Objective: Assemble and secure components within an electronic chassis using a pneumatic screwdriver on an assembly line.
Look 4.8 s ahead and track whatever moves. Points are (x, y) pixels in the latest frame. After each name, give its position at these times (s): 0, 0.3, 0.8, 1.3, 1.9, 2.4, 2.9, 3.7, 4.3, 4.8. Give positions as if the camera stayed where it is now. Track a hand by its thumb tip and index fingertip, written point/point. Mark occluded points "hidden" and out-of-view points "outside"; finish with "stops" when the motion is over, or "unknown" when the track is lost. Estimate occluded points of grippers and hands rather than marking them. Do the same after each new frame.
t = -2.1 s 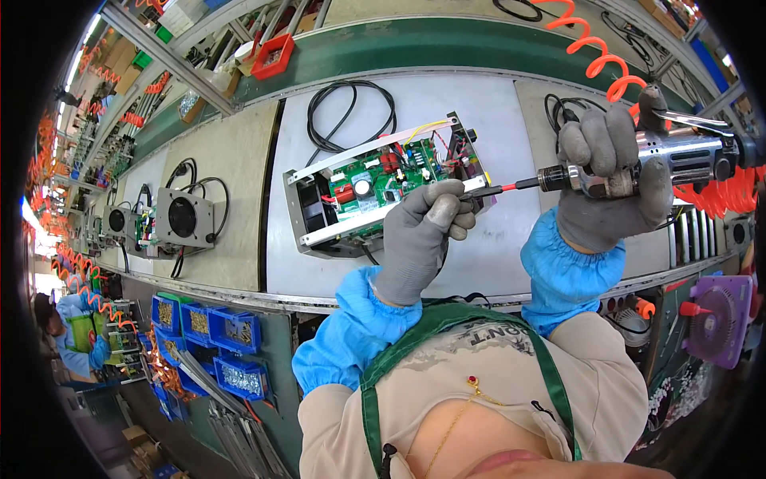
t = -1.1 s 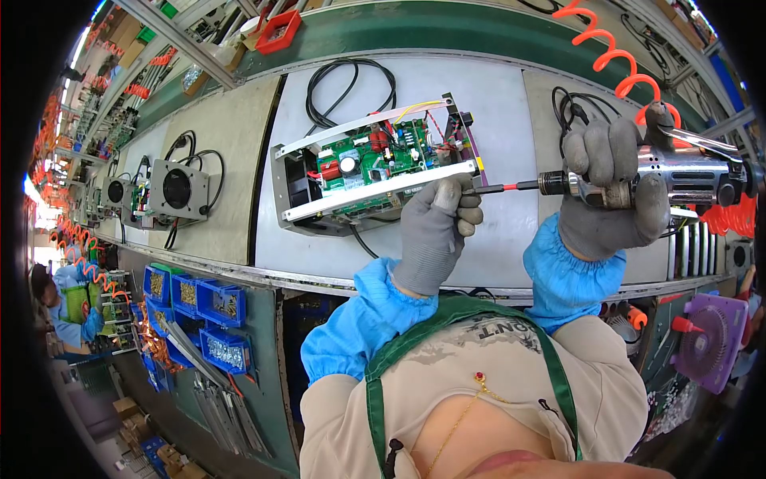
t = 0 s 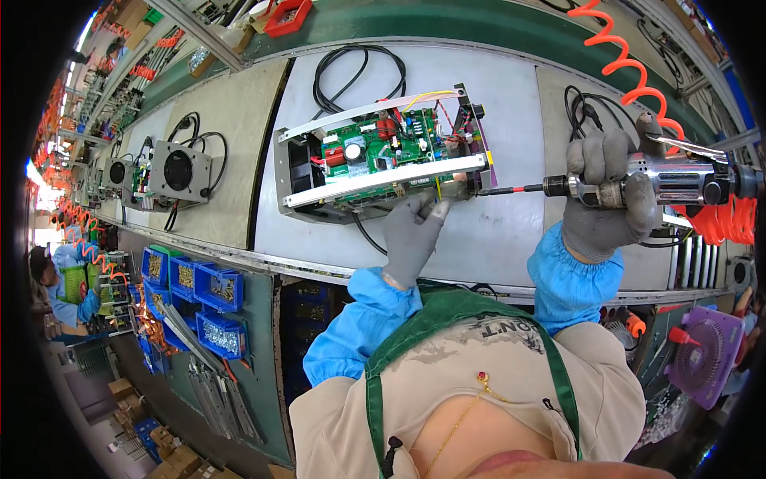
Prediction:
silver pneumatic screwdriver: (646, 183) (651, 185) (644, 175) (620, 160) (481, 122) (561, 115) (657, 112) (621, 75) (598, 53) (585, 54)
left hand: (438, 203)/(434, 199) (452, 217)/(450, 213) (457, 210)/(457, 207) (462, 197)/(464, 197) (461, 188)/(456, 183) (464, 150)/(472, 135) (469, 154)/(482, 147) (476, 163)/(487, 148) stops
right hand: (640, 188)/(646, 103) (645, 186)/(656, 108) (638, 185)/(637, 106) (581, 187)/(578, 114) (492, 188)/(479, 151) (531, 170)/(526, 116) (631, 121)/(636, 24) (557, 83)/(554, 5) (516, 84)/(526, 19) (521, 70)/(526, 17)

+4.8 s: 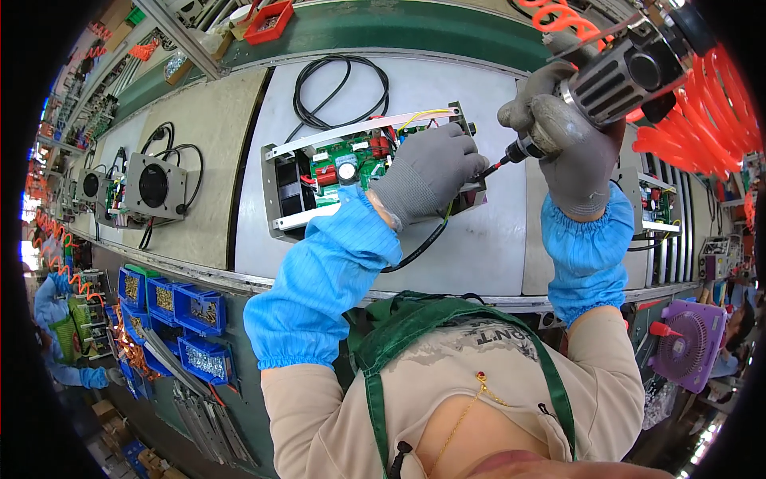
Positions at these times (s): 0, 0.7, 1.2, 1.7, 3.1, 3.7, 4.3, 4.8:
silver pneumatic screwdriver: (598, 91) (597, 123) (592, 113) (587, 102) (575, 96) (577, 81) (577, 88) (642, 166)
left hand: (467, 180)/(477, 169) (468, 198)/(472, 141) (469, 187)/(477, 135) (502, 181)/(503, 116) (529, 183)/(519, 140) (466, 174)/(461, 141) (408, 182)/(405, 140) (305, 230)/(293, 202)
right hand: (537, 102)/(543, 48) (511, 145)/(535, 66) (508, 134)/(536, 56) (558, 109)/(551, 38) (681, 95)/(645, 54) (526, 119)/(509, 69) (519, 118)/(509, 45) (718, 172)/(708, 99)

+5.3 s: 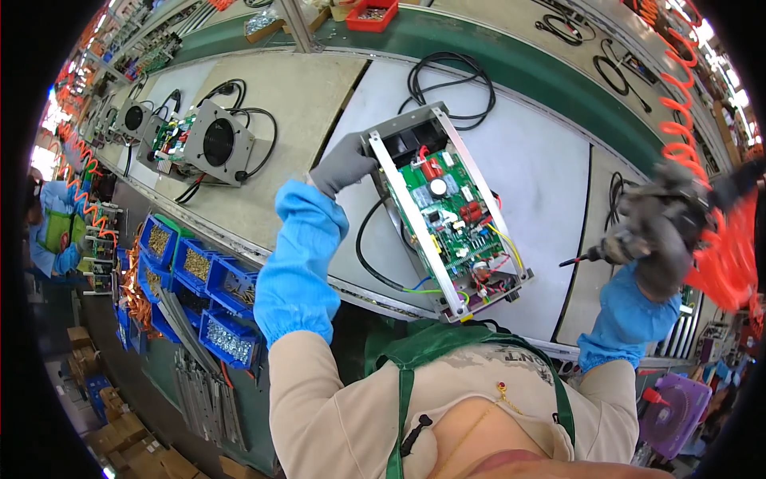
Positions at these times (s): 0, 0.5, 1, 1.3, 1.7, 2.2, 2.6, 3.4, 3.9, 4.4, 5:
silver pneumatic screwdriver: (658, 230) (514, 180) (512, 219) (514, 229) (535, 193) (528, 202) (540, 187) (539, 181) (537, 178) (533, 182) (598, 180)
electronic chassis with metal rails: (448, 216) (452, 211) (446, 223) (444, 229) stops
left hand: (384, 159)/(391, 140) (389, 159)/(390, 135) (406, 135)/(414, 116) (464, 175)/(460, 131) (467, 173)/(462, 132) (352, 255)/(350, 251) (270, 303)/(265, 298) (231, 276)/(232, 276) (237, 276)/(238, 278) (246, 258)/(244, 252) (326, 222)/(325, 216)
right hand: (657, 220)/(662, 165) (498, 186)/(494, 160) (493, 238)/(495, 215) (497, 248)/(494, 220) (510, 190)/(526, 165) (495, 214)/(501, 188) (509, 200)/(512, 177) (507, 200)/(510, 181) (507, 195)/(510, 175) (502, 196)/(509, 174) (584, 175)/(585, 141)

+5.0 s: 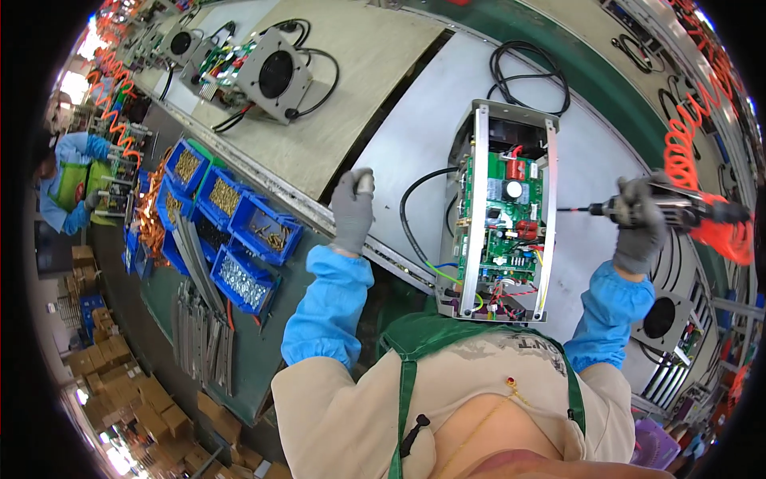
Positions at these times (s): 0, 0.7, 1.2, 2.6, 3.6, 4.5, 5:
silver pneumatic screwdriver: (658, 212) (699, 258) (707, 246) (684, 148) (634, 47) (636, 58) (677, 125)
left hand: (378, 179)/(377, 173) (537, 213)/(537, 186) (543, 193)/(559, 164) (537, 159)/(544, 129) (540, 152)/(542, 128) (388, 212)/(385, 199) (431, 157)/(433, 146)
right hand: (649, 203)/(655, 171) (719, 284)/(741, 229) (729, 272)/(745, 207) (639, 125)/(646, 73) (598, 46)/(599, 27) (622, 43)/(601, 35) (705, 121)/(686, 59)

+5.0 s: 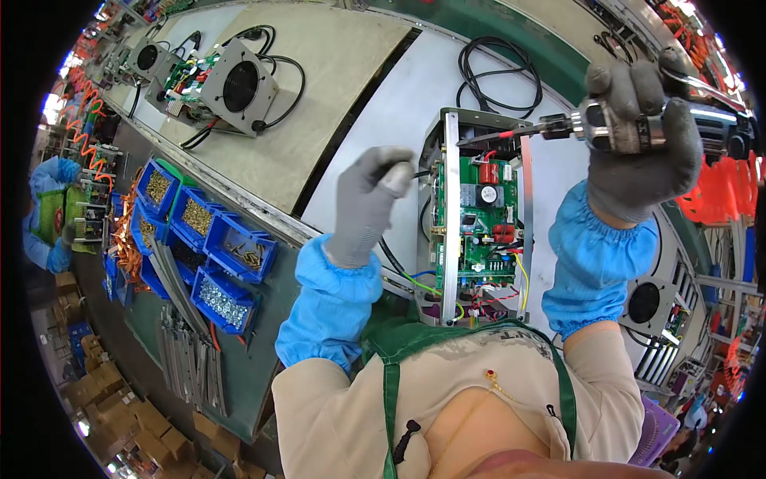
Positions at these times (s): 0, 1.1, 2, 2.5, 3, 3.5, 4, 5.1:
silver pneumatic screwdriver: (658, 127) (644, 121) (574, 37) outside outside (518, 4) (738, 294) (668, 395)
electronic chassis with metal rails: (479, 218) (479, 218) (476, 214) (475, 214) (471, 213) (471, 219) (514, 212) (677, 329)
white pallet board: (467, 180) (467, 180) (467, 180) (467, 180) (467, 180) (467, 180) (467, 180) (522, 223)
left hand: (398, 168)/(400, 155) (427, 145)/(442, 145) (455, 126)/(455, 115) (456, 128)/(454, 116) (447, 128)/(448, 113) (390, 282)/(392, 273) (478, 297)/(484, 279) (348, 227)/(342, 217)
right hand: (688, 122)/(669, 59) (659, 110)/(638, 42) (519, 28)/outside (438, 13)/outside (441, 7)/outside (494, 2)/(478, 4) unknown

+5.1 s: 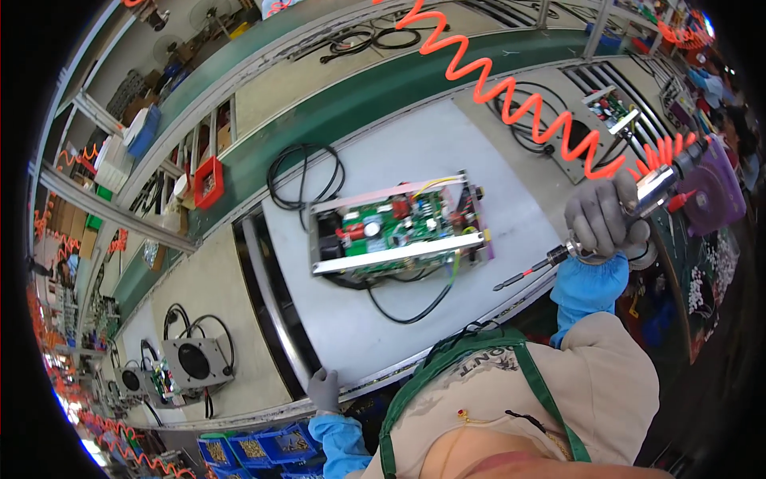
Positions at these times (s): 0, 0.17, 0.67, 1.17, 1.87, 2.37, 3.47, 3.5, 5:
silver pneumatic screwdriver: (628, 206) (628, 220) (586, 231) (546, 276) (548, 270) (544, 281) hidden hidden hidden
open electronic chassis with fan: (186, 365) (186, 365) (186, 365) (186, 365) (191, 365) (253, 334) (371, 271) (371, 271) (357, 288)
white pallet board: (413, 245) (425, 235) (502, 194) (533, 177) stops
beige pallet board: (221, 335) (221, 335) (221, 335) (221, 335) (225, 330) (296, 290) (368, 259) stops
left hand: (331, 372)/(325, 369) (356, 366)/(351, 361) (471, 305)/(469, 311) (344, 317)/(340, 315) (224, 369)/(220, 371) (317, 338)/(309, 336) (383, 356)/(385, 343) (379, 356)/(383, 341) (335, 333)/(339, 325)
right hand: (647, 232)/(633, 207) (644, 244)/(630, 222) (572, 248)/(565, 223) (535, 286)/(537, 274) (535, 272)/(542, 271) (534, 284)/(540, 278) (519, 342)/(518, 335) (505, 341)/(505, 335) (321, 323)/(320, 317)

